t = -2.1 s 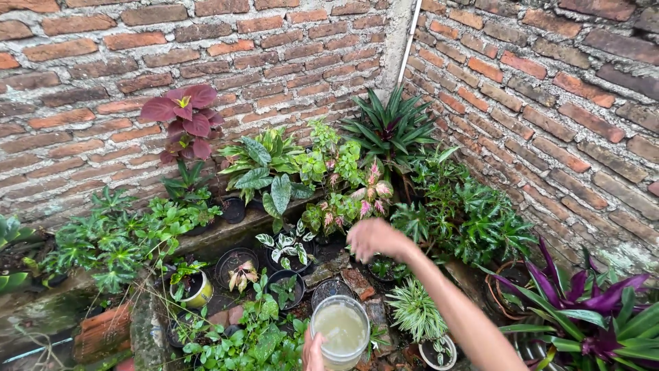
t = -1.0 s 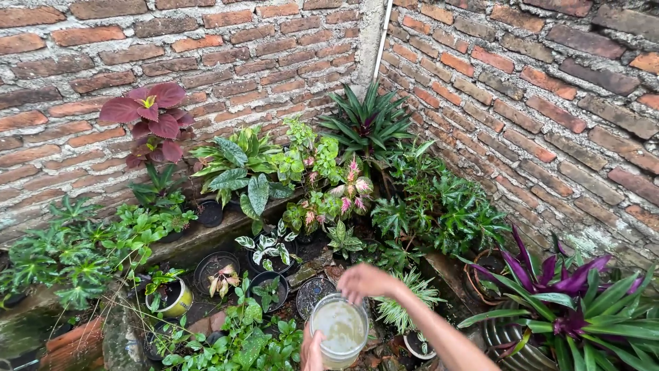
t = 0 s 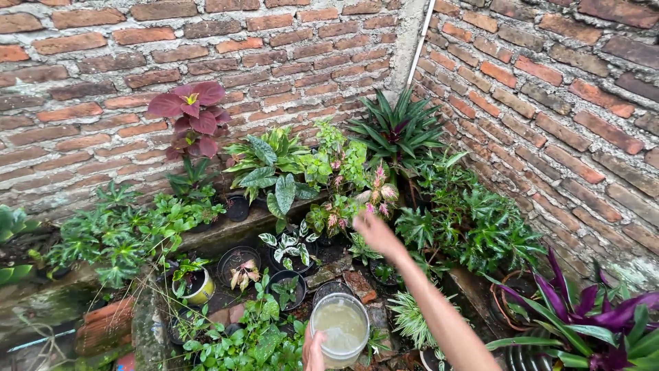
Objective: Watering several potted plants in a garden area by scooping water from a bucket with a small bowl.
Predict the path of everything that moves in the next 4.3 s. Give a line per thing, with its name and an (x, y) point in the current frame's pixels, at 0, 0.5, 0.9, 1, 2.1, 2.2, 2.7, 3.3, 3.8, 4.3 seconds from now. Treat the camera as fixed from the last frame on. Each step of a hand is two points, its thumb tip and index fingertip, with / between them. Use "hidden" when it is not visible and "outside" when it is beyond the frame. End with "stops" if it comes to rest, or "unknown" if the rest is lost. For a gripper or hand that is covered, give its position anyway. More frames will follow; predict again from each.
clear plastic water tub: (340, 329) (347, 339) (358, 338) (363, 332) (367, 313) (365, 312) (348, 301) (338, 313) (337, 301) (333, 309)
left hand: (323, 336)/(314, 319) (325, 345)/(329, 333) (342, 332)/(335, 321) (347, 321)/(338, 303) (381, 274)/(380, 279) (378, 315)/(373, 317) (319, 190)/(317, 185) (347, 325)/(343, 327) (300, 170)/(298, 164) (344, 322)/(337, 322)
right hand: (355, 218)/(358, 210) (375, 329)/(358, 327) (379, 344)/(374, 337) (382, 342)/(383, 332) (382, 323)/(384, 307) (379, 322)/(382, 307) (363, 311)/(369, 294) (353, 318)/(361, 301) (353, 311)/(360, 292) (349, 315)/(353, 298)

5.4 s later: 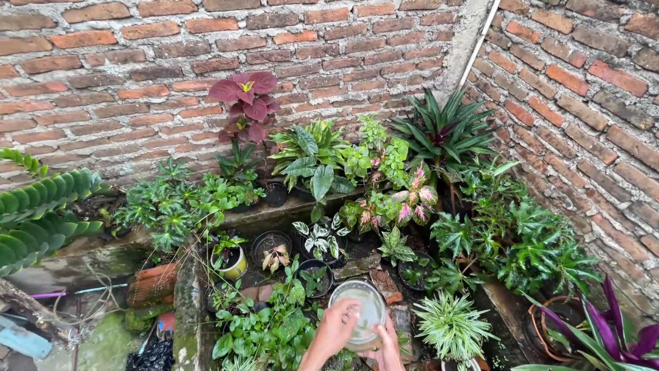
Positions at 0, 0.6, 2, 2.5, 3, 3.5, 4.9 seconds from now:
clear plastic water tub: (357, 314) (350, 322) (356, 297) (356, 300) (365, 296) (361, 301) (363, 295)
left hand: (355, 313)/(359, 303) (351, 318)/(346, 321) (338, 153)/(334, 145) (363, 315)/(365, 314) (351, 142)/(347, 136) (370, 296)/(370, 299) (351, 177)/(345, 188)
right hand: (371, 325)/(378, 306) (362, 332)/(376, 316) (369, 309)/(383, 292) (369, 310)/(386, 294) (377, 309)/(394, 293) (374, 310)/(393, 296) (375, 307)/(388, 292)

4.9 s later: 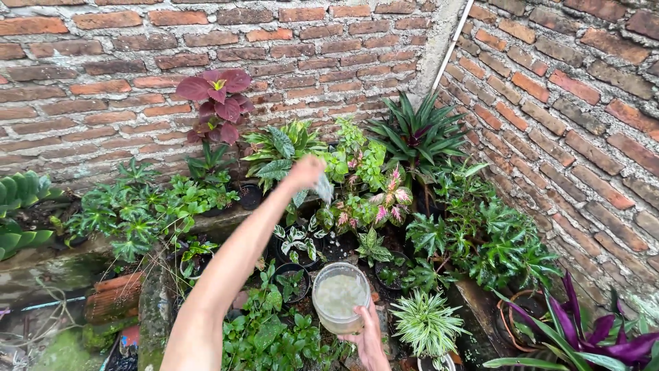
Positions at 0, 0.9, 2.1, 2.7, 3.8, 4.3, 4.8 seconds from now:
clear plastic water tub: (341, 297) (336, 297) (335, 298) (340, 305) (331, 300) (304, 284) (293, 299)
left hand: (328, 177)/(322, 189) (330, 236)/(329, 241) (301, 127)/(309, 139) (347, 319)/(343, 317) (339, 298)/(334, 300) (272, 173)/(277, 173) (300, 299)/(294, 304)
right hand: (353, 308)/(365, 292) (349, 305)/(362, 291) (349, 307)/(361, 293) (351, 315)/(370, 301) (345, 307)/(360, 294) (318, 293)/(333, 275) (305, 305)/(322, 289)

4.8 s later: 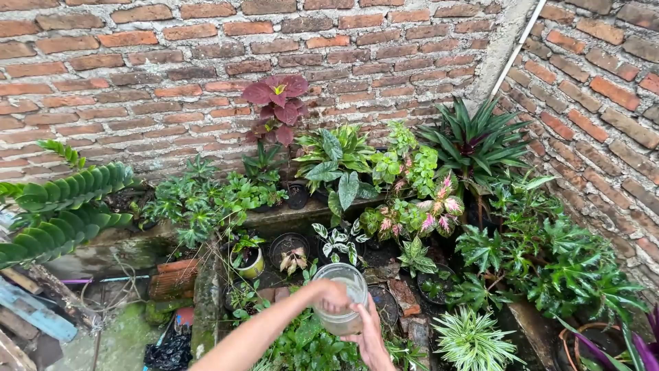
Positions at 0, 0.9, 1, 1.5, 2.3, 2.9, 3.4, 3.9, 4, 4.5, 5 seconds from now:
clear plastic water tub: (340, 298) (337, 296) (338, 298) (341, 290) (337, 291) (338, 292) (346, 298) (357, 295) (354, 301) (357, 291) (357, 297)
left hand: (346, 299)/(339, 304) (345, 308)/(341, 310) (345, 309)/(342, 310) (300, 108)/(304, 109) (325, 204)/(323, 213) (341, 281)/(340, 287) (352, 225)/(353, 226) (361, 290)/(362, 287) (355, 315)/(353, 311) (354, 140)/(353, 141) (365, 310)/(360, 314)
right hand: (352, 305)/(368, 292) (349, 304)/(369, 290) (351, 306)/(371, 292) (353, 299)/(370, 284) (351, 299)/(367, 285) (350, 299)/(366, 284) (357, 306)/(373, 292) (368, 303)/(385, 290) (369, 308)/(387, 298) (370, 301)/(386, 287) (370, 306)/(389, 294)

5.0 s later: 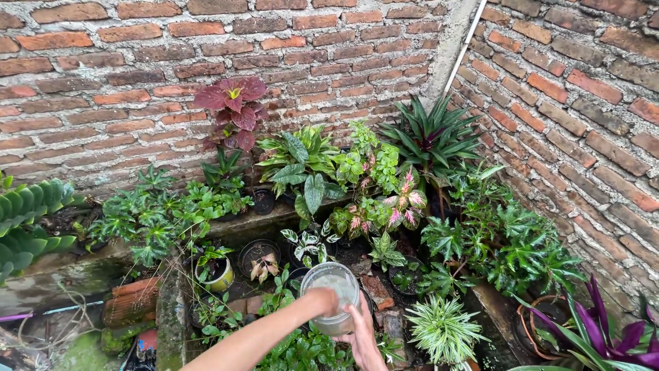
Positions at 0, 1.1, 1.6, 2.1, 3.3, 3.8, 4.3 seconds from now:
clear plastic water tub: (331, 298) (325, 304) (329, 293) (323, 300) (309, 299) (309, 291) (309, 303)
left hand: (340, 310)/(336, 314) (333, 319)/(332, 317) (309, 144)/(312, 144) (328, 313)/(323, 311) (311, 289)/(314, 291) (268, 159)/(274, 168) (317, 311)/(313, 314)
right hand: (344, 306)/(363, 291) (336, 310)/(356, 297) (341, 302)/(358, 286) (338, 305)/(356, 292) (321, 303)/(338, 287) (320, 298)/(337, 279) (319, 308)/(339, 291)

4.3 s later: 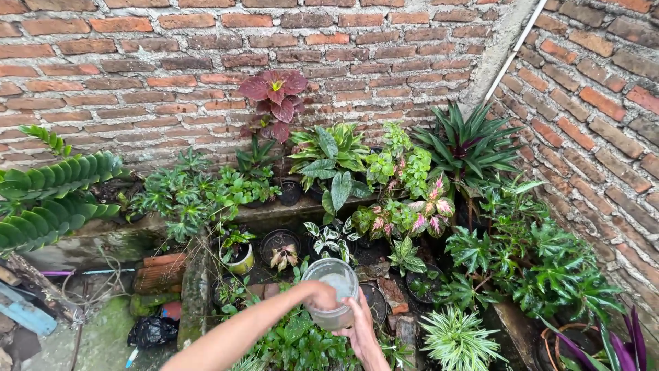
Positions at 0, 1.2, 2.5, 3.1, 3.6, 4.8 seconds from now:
clear plastic water tub: (331, 294) (350, 296) (357, 286) (359, 291) (356, 283) (347, 295)
left hand: (337, 303)/(332, 306) (355, 216)/(356, 217) (368, 222)/(371, 224) (367, 241)/(368, 244) (362, 274)/(364, 273) (322, 279)/(316, 270)
right hand: (341, 300)/(360, 286) (362, 304)/(380, 291) (368, 294)/(387, 283) (370, 298)/(388, 289) (368, 291)/(385, 280) (359, 305)/(363, 287)

